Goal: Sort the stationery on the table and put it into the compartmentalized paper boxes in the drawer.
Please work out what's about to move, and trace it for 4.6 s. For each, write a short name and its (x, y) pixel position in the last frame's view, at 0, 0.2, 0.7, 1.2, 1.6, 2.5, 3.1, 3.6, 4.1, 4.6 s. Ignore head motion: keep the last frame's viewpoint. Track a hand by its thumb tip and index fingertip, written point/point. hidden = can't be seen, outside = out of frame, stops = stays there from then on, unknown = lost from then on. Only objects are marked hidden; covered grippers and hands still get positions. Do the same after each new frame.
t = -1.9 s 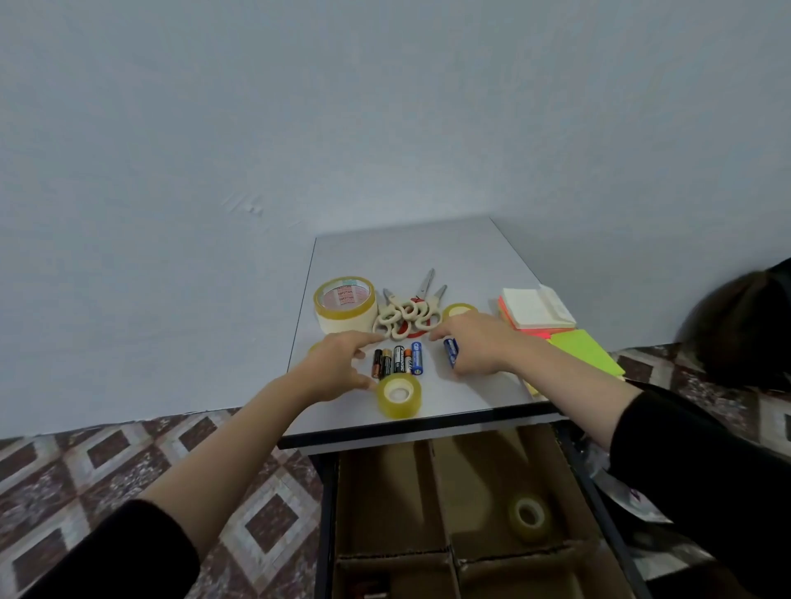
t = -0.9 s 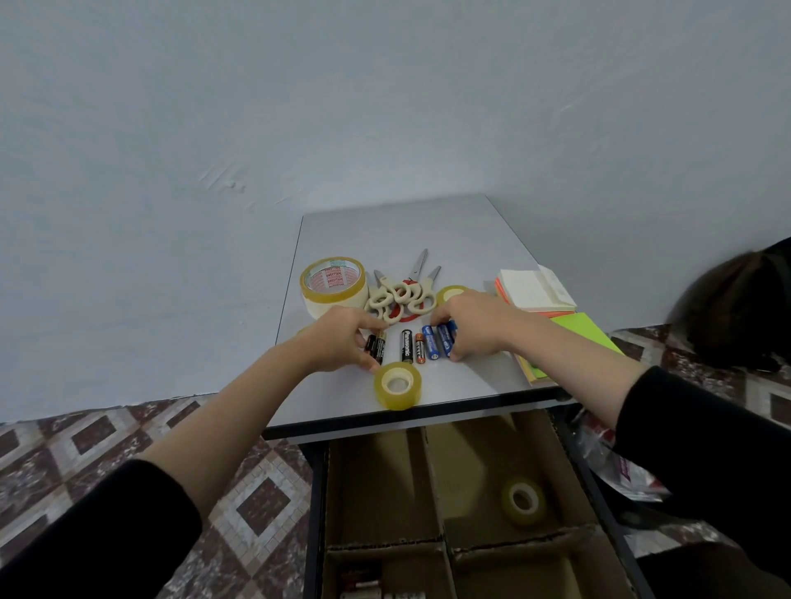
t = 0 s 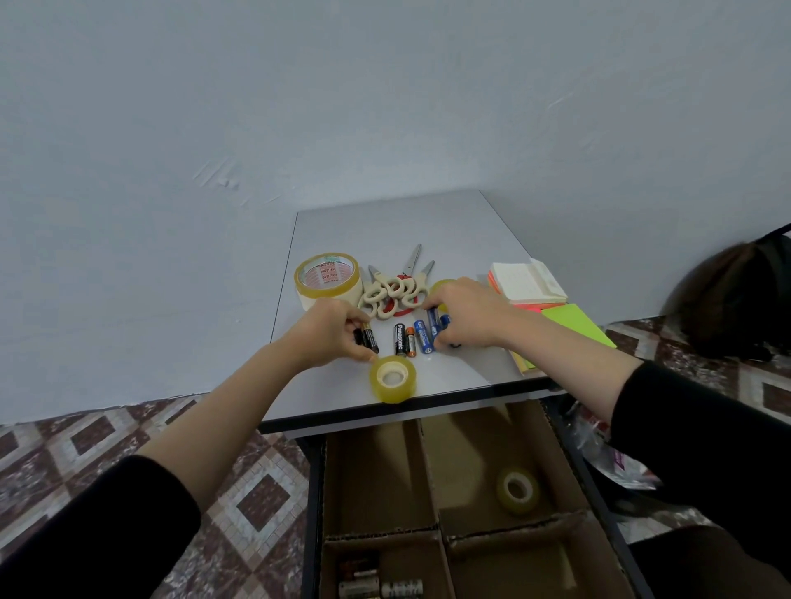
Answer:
pair of black batteries: (366, 338) (354, 321) (346, 482) hidden hidden hidden hidden hidden hidden hidden
blue battery: (435, 325) (439, 319) (460, 471) (461, 542) (456, 534) (463, 535) (463, 533) (464, 533) (463, 527) (398, 559)
left hand: (379, 355)/(371, 313) (369, 337)/(355, 298) (369, 520)/(360, 443) outside/(388, 578) (422, 560)/(399, 553) (400, 573)/(413, 559) (387, 552)/(394, 548) (407, 567)/(431, 544) (394, 573)/(418, 557) (334, 516)/(320, 473)
right hand: (433, 335)/(419, 304) (438, 330)/(418, 296) (450, 474)/(442, 468) (450, 549)/(438, 524) (444, 537)/(433, 512) (454, 542)/(439, 517) (454, 540)/(438, 514) (456, 542)/(439, 515) (457, 538)/(439, 506) (399, 570)/(386, 557)

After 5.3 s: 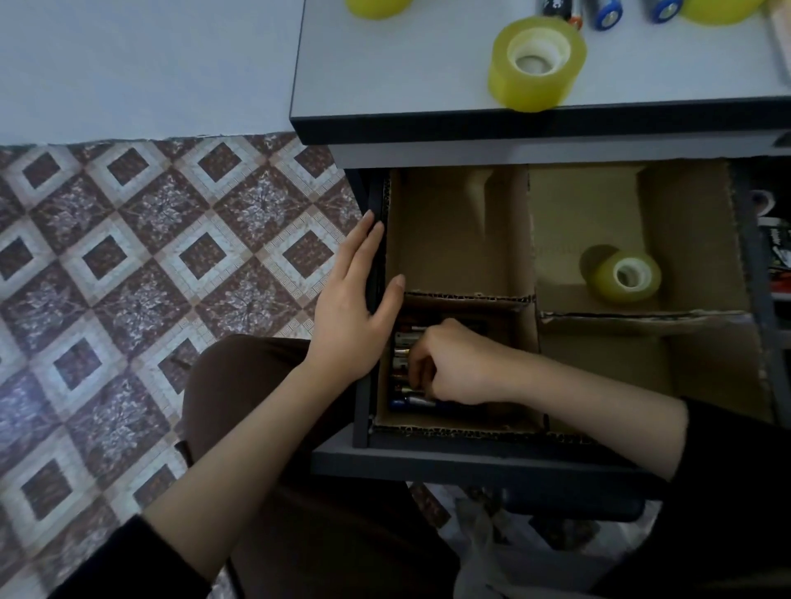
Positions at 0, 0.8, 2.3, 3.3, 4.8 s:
black and white battery: (556, 7) (556, 7) (556, 7) outside (448, 354)
blue battery: (665, 7) (665, 7) (665, 7) outside (507, 274)
left hand: (399, 272)/(381, 216) (401, 271)/(380, 216) outside (560, 18)/outside (447, 370)/(464, 334)
right hand: (426, 383)/(411, 386) (428, 374)/(404, 380) outside outside (505, 292)/(500, 272)

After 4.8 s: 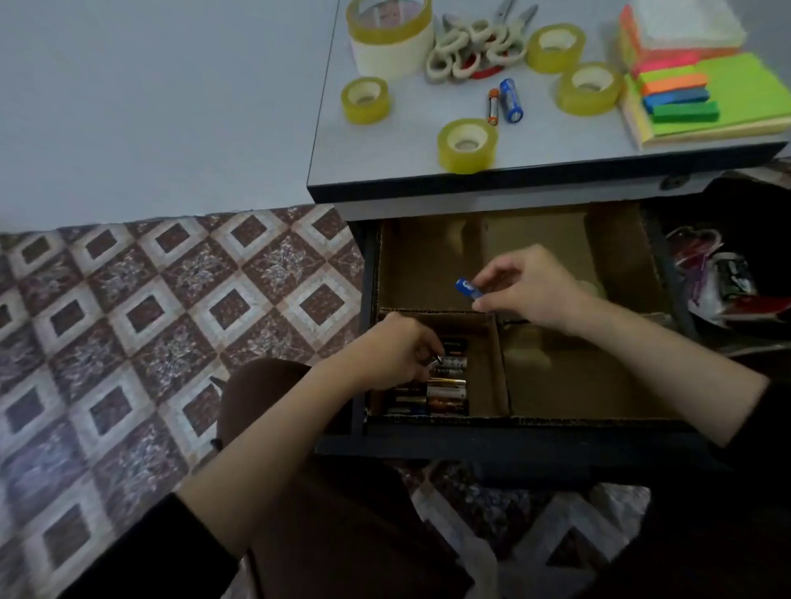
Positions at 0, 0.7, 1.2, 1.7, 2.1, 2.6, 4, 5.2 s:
blue battery: (470, 290) (467, 291) (442, 308) (404, 384) stops
small orange battery: (493, 106) (493, 106) (493, 106) (493, 106) (493, 106) (493, 106) (478, 99) hidden
blue battery: (510, 100) (510, 100) (510, 100) (510, 100) (510, 100) (510, 100) (541, 88) (477, 320)
left hand: (431, 374)/(445, 346) (418, 378)/(426, 374) (388, 297)/(376, 257) (386, 305)/(379, 262) (387, 304)/(378, 263) (388, 303)/(380, 261) (487, 91)/(466, 107) (427, 358)/(424, 355)
right hand: (470, 305)/(463, 289) (467, 310)/(461, 291) (444, 321)/(437, 308) (402, 385)/(392, 371) (421, 377)/(403, 370) (422, 339)/(416, 346) (541, 76)/(564, 75) (458, 313)/(457, 308)

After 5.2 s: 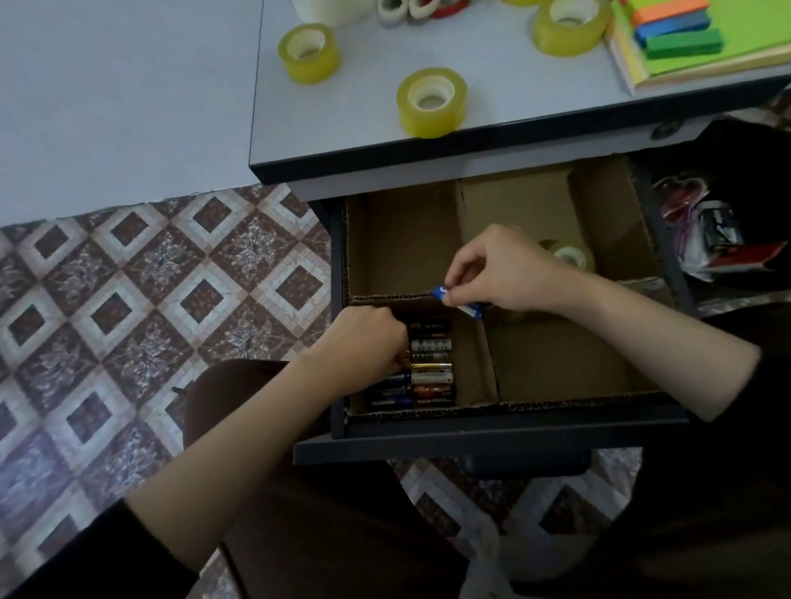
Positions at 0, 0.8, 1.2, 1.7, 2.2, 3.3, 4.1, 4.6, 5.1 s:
blue battery: (459, 303) (398, 355) (380, 357) (386, 357) (386, 357) (386, 357) hidden hidden hidden
small yellow tape roll: (309, 52) (309, 52) (309, 52) (309, 52) (309, 52) (314, 67) (518, 241) (519, 257) (535, 253)
small yellow tape roll: (431, 101) (431, 101) (431, 101) (431, 101) (431, 101) (455, 102) (681, 231) (680, 243) (579, 237)
left hand: (408, 346)/(406, 342) (331, 276)/(329, 243) (348, 285)/(341, 248) (351, 285)/(342, 248) (347, 286)/(340, 247) (339, 64)/outside (525, 264)/(536, 208) (528, 261)/(529, 226) (498, 286)/(486, 220)
right hand: (437, 297)/(436, 291) (392, 358)/(392, 351) (379, 350)/(374, 343) (407, 352)/(387, 335) (401, 337)/(397, 345) (425, 115)/(471, 63) (662, 249)/(691, 197) (658, 266)/(680, 215) (565, 256)/(576, 194)

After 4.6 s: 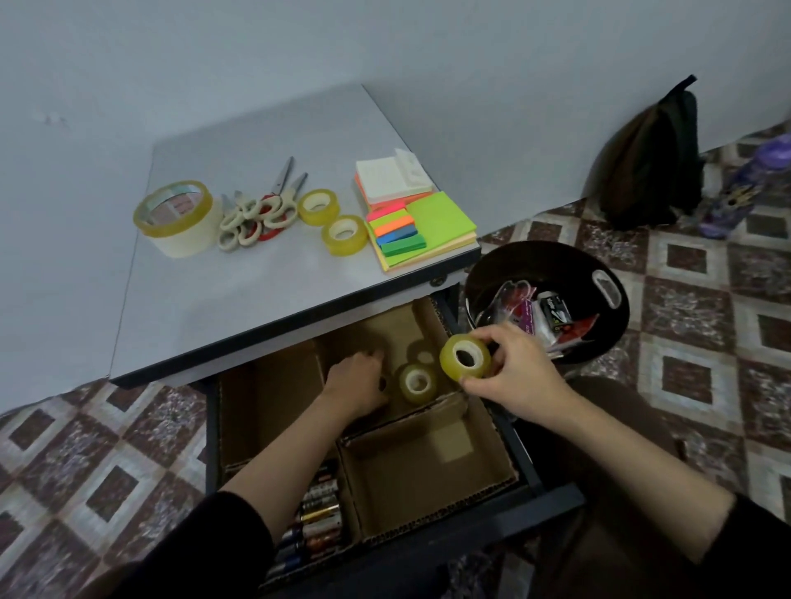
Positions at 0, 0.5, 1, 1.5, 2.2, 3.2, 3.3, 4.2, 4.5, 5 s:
small yellow tape roll: (383, 384) (365, 391) hidden hidden hidden hidden hidden hidden hidden hidden
small yellow tape roll: (466, 358) (408, 365) (376, 378) (374, 379) (392, 342) stops
small yellow tape roll: (345, 235) (345, 235) (345, 235) (345, 235) (345, 235) (345, 235) (345, 235) (338, 247) (368, 245) (374, 287)
small yellow tape roll: (318, 206) (318, 206) (318, 206) (318, 206) (318, 206) (318, 206) (318, 206) (318, 206) (328, 208) (305, 246)
left hand: (389, 387)/(385, 357) (337, 429)/(327, 372) (344, 417)/(326, 361) (344, 418)/(324, 363) (344, 418)/(322, 361) (323, 409)/(318, 369) (305, 394)/(307, 367) (300, 216)/(300, 177) (324, 216)/(332, 181) (323, 261)/(301, 215)
right hand: (456, 380)/(461, 337) (398, 383)/(399, 331) (370, 390)/(368, 354) (376, 393)/(370, 352) (381, 358)/(405, 334) (366, 340)/(370, 346) (345, 323)/(351, 327) (318, 256)/(318, 221) (347, 259)/(337, 200) (358, 307)/(345, 244)

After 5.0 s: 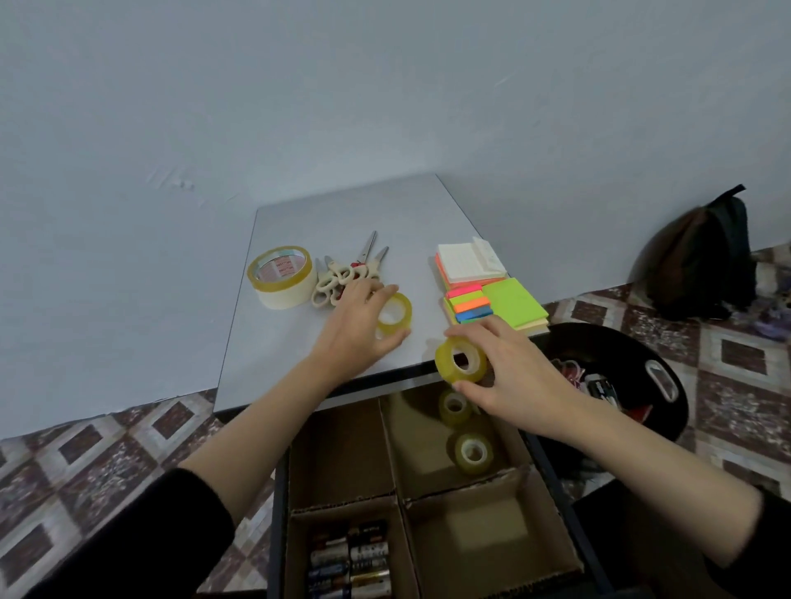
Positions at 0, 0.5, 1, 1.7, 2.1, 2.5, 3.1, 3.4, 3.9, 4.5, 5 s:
small yellow tape roll: (460, 361) (481, 449) (492, 431) (458, 439) (420, 456) (417, 462) (407, 420) stops
small yellow tape roll: (392, 314) (409, 465) (434, 454) (420, 473) hidden hidden hidden hidden hidden hidden hidden
left hand: (406, 329)/(391, 287) (426, 481)/(422, 418) (438, 461)/(433, 430) (408, 484)/(395, 425) (405, 488)/(390, 421) (408, 484)/(391, 420) (408, 489)/(392, 422) (407, 490)/(392, 419) (389, 465)/(380, 424) (267, 309)/(260, 293) (272, 286)/(268, 277)
right hand: (443, 377)/(435, 319) (468, 462)/(464, 403) (474, 443)/(481, 394) (452, 459)/(445, 405) (421, 472)/(411, 427) (420, 482)/(405, 434) (404, 443)/(411, 411) (402, 430)/(413, 405) (429, 436)/(427, 434) (329, 363)/(330, 370) (314, 304)/(313, 303)

